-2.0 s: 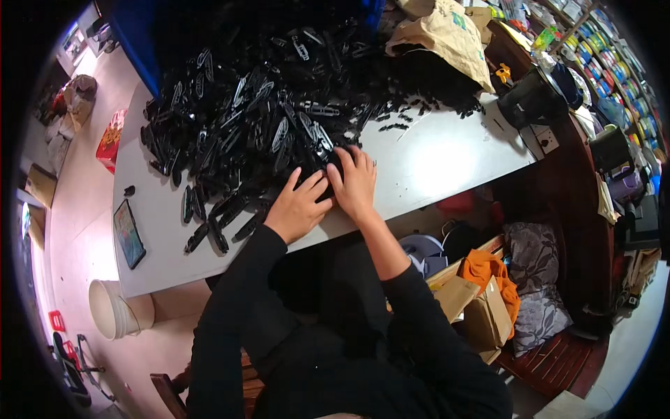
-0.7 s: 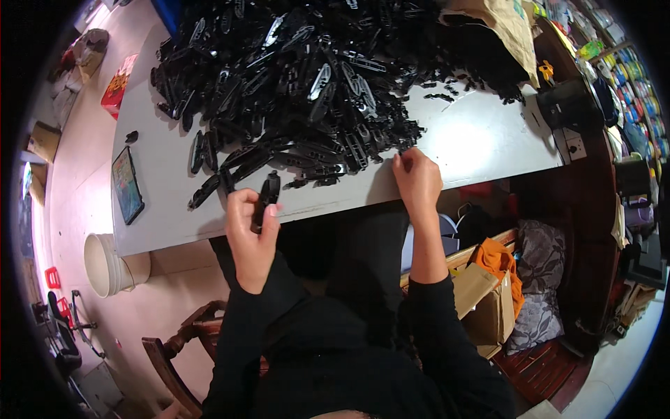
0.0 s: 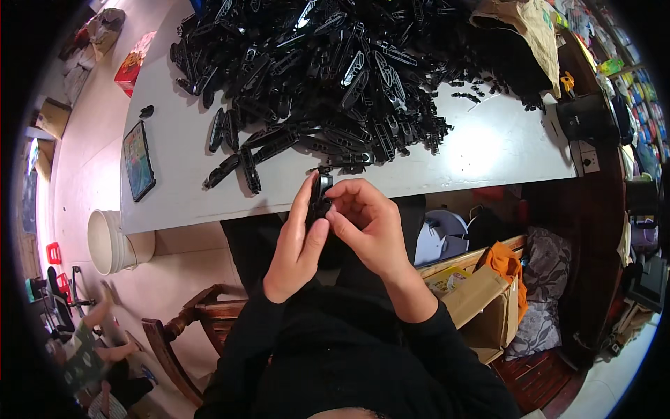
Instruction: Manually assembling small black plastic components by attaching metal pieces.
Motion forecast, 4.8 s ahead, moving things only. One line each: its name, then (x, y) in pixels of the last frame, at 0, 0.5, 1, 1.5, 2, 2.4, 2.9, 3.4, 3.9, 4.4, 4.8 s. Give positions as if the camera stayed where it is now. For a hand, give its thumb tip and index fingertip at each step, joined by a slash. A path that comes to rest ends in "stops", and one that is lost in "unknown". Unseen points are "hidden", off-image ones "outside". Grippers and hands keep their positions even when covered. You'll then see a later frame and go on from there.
long black plastic shell: (320, 196) (340, 221) (358, 173) (346, 204) (336, 207) (344, 222) hidden hidden hidden hidden hidden
long black plastic shell: (250, 171) (250, 171) (243, 172) (282, 196) (302, 197) (321, 219) hidden hidden hidden hidden hidden
long black plastic shell: (222, 171) (222, 171) (222, 171) (222, 171) (222, 171) (222, 171) (222, 171) (286, 197) (294, 197) (324, 205) (328, 204)
small black insert piece: hidden (350, 171) (334, 186) (316, 203) (313, 209) hidden hidden hidden hidden hidden hidden
small black insert piece: (319, 169) (319, 169) (319, 169) (319, 169) (319, 169) (319, 169) (320, 187) (321, 208) (305, 228) hidden hidden
left hand: (321, 218)/(312, 178) (337, 246)/(334, 201) (253, 189)/(247, 170) (271, 202)/(285, 180) (306, 216)/(294, 179) (320, 236)/(309, 191) (219, 178)/(213, 162) (277, 198)/(289, 189) (286, 208)/(286, 175) (322, 221)/(319, 185) (331, 223)/(321, 183)
right hand: (329, 215)/(331, 193) (329, 227)/(333, 224) (357, 173)/(359, 164) (321, 209)/(322, 202) (310, 212)/(314, 211) (316, 225)/(323, 226) (320, 176)/(325, 169) (329, 209)/(330, 207) (310, 228)/(312, 222) (327, 216)/(333, 206) (336, 217)/(338, 219)

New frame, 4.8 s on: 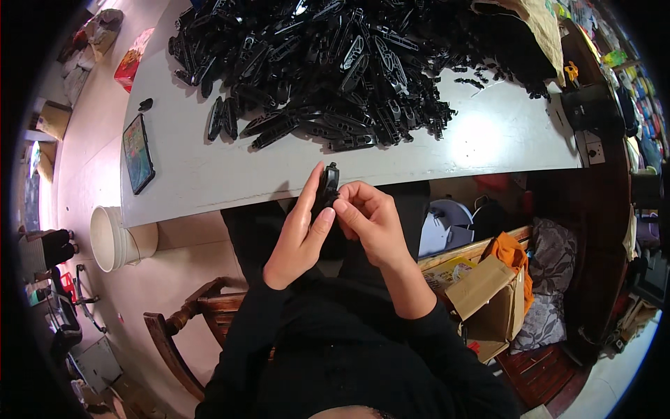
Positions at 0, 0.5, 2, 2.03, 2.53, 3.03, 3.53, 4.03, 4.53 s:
long black plastic shell: (328, 190) (342, 190) (374, 196) (376, 193) (415, 147) (421, 184) (388, 201) (389, 200) (418, 152)
long black plastic shell: (353, 142) (353, 142) (353, 142) (353, 142) (353, 152) (337, 183) (347, 180) (368, 193) hidden
small black insert piece: hidden hidden hidden hidden hidden (392, 173) (358, 191) hidden hidden
left hand: (331, 209)/(320, 168) (342, 213)/(331, 166) (365, 217)/(366, 176) (368, 216)/(369, 174) (351, 160)/(353, 139) (354, 194)/(345, 170) (345, 193)/(342, 156) (361, 215)/(364, 172) (318, 144)/(326, 119)
right hand: (336, 202)/(338, 205) (341, 204)/(346, 210) (367, 201)/(369, 201) (370, 198)/(372, 199) (411, 145)/(415, 135) (397, 176)/(400, 175) (355, 201)/(358, 200) (361, 193)/(369, 196) (406, 147)/(408, 136)

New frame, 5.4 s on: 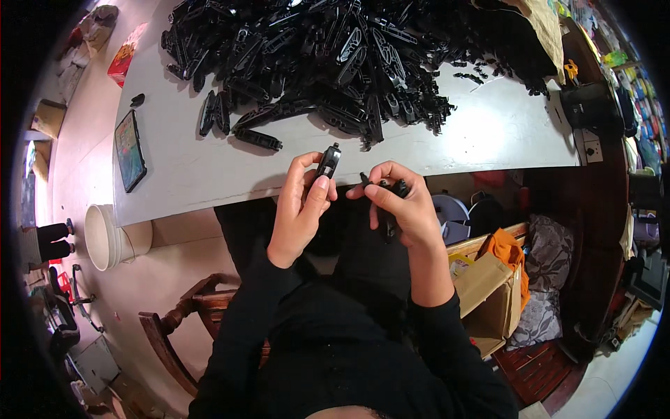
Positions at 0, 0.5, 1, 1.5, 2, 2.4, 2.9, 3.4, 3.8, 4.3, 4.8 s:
long black plastic shell: (399, 193) (374, 195) hidden hidden hidden hidden hidden hidden hidden hidden hidden
long black plastic shell: (325, 171) (331, 173) (339, 201) hidden hidden hidden hidden hidden hidden hidden hidden
long black plastic shell: hidden hidden hidden (255, 141) (286, 178) (299, 183) (313, 187) (389, 174) (446, 132) (455, 132) (366, 194)
long black plastic shell: (258, 138) (258, 138) (258, 138) (258, 138) (258, 138) (258, 138) (258, 138) (258, 138) (262, 142) (302, 179) (319, 176)
small black insert piece: (365, 180) (340, 183) hidden hidden hidden hidden hidden hidden hidden hidden hidden
small black insert piece: (366, 141) (366, 141) (366, 141) (358, 162) (349, 185) (324, 200) (319, 191) hidden hidden hidden hidden
small black insert piece: hidden hidden hidden hidden hidden hidden hidden hidden hidden (434, 129) (335, 189)
left hand: (326, 178)/(327, 158) (333, 190)/(322, 147) (332, 226)/(335, 182) (272, 154)/(264, 140) (272, 186)/(286, 159) (299, 191)/(303, 169) (315, 205)/(312, 164) (304, 184)/(308, 144) (260, 150)/(259, 130) (317, 183)/(307, 159) (310, 181)/(313, 153)
right hand: (367, 186)/(370, 183) (340, 190)/(342, 188) (331, 212)/(336, 210) (363, 153)/(369, 147) (355, 188)/(356, 188) (326, 209)/(333, 204) (320, 197)/(322, 188) (388, 170)/(390, 160) (441, 128)/(446, 121) (446, 125)/(456, 134) (340, 195)/(340, 194)

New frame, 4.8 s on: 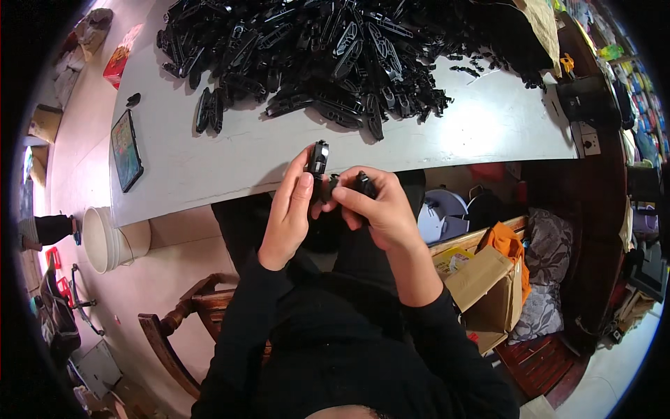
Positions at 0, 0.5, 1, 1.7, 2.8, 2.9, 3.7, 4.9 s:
long black plastic shell: (365, 186) (357, 184) (427, 169) (438, 134) (359, 199) (358, 202) hidden hidden
long black plastic shell: hidden hidden hidden (276, 148) (334, 192) (334, 195) hidden hidden
long black plastic shell: hidden hidden hidden (342, 131) (342, 131) (342, 131) (336, 136) (342, 152)
left hand: (308, 174)/(311, 147) (327, 196)/(324, 153) (319, 141)/(313, 105) (280, 153)/(273, 138) (326, 212)/(329, 168) (326, 214)/(328, 171) (341, 142)/(330, 132) (345, 167)/(336, 132)
right hand: (339, 188)/(339, 188) (329, 177)/(333, 176) (427, 134)/(420, 136) (425, 128)/(430, 126) (325, 199)/(331, 197) (324, 204)/(329, 202) (410, 104)/(416, 105) (347, 165)/(346, 170)

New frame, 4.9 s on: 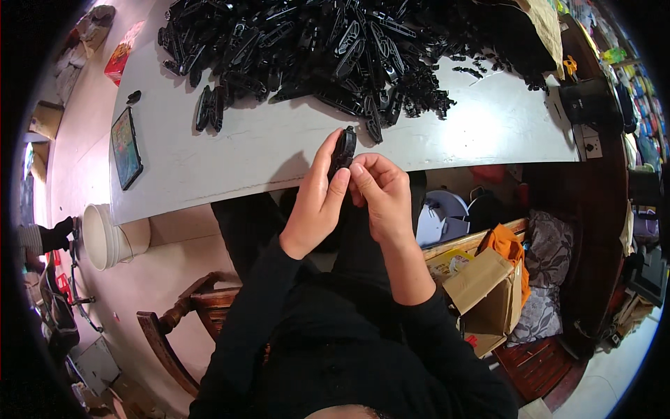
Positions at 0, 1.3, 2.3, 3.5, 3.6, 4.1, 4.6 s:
long black plastic shell: (342, 153) (424, 143) (364, 176) (428, 134) (415, 136) (399, 173) (374, 184)
long black plastic shell: hidden (355, 143) (340, 161) hidden hidden hidden hidden
long black plastic shell: hidden (314, 110) (314, 110) (313, 151) (317, 153) (326, 156) (339, 165)
small black insert piece: hidden hidden hidden (407, 132) (401, 137) (364, 166) (345, 177)
left hand: (345, 168)/(336, 132) (349, 149)/(359, 134) (333, 180)/(330, 142) (299, 150)/(320, 137) (307, 152)/(325, 142) (329, 170)/(330, 145) (335, 183)/(329, 147)
right hand: (347, 166)/(346, 171) (411, 135)/(410, 125) (339, 160)/(346, 162) (416, 127)/(419, 119) (404, 137)/(412, 125) (366, 172)/(367, 170) (347, 171)/(350, 172)

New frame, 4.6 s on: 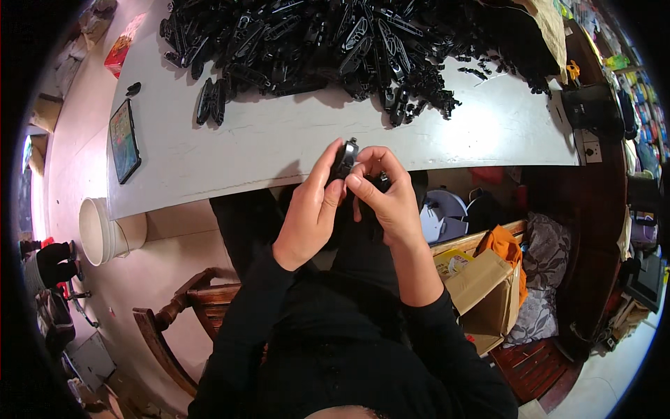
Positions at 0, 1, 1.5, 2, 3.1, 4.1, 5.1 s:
long black plastic shell: (299, 87) (289, 118) (322, 152) (338, 160) (426, 129) (406, 171) (412, 121)
long black plastic shell: hidden (398, 106) (398, 106) (398, 106) (368, 129) (387, 157) hidden
small black insert piece: hidden (403, 127) (358, 180) (345, 171) hidden hidden hidden
left hand: (340, 181)/(334, 144) (295, 120)/(282, 109) (324, 160)/(330, 143) (337, 180)/(333, 141) (361, 136)/(357, 128) (374, 174)/(380, 136) (373, 122)/(366, 110)
right hand: (353, 169)/(356, 170) (400, 134)/(407, 133) (365, 184)/(368, 181) (344, 172)/(346, 170) (417, 124)/(422, 121) (379, 157)/(382, 164) (400, 120)/(406, 116)

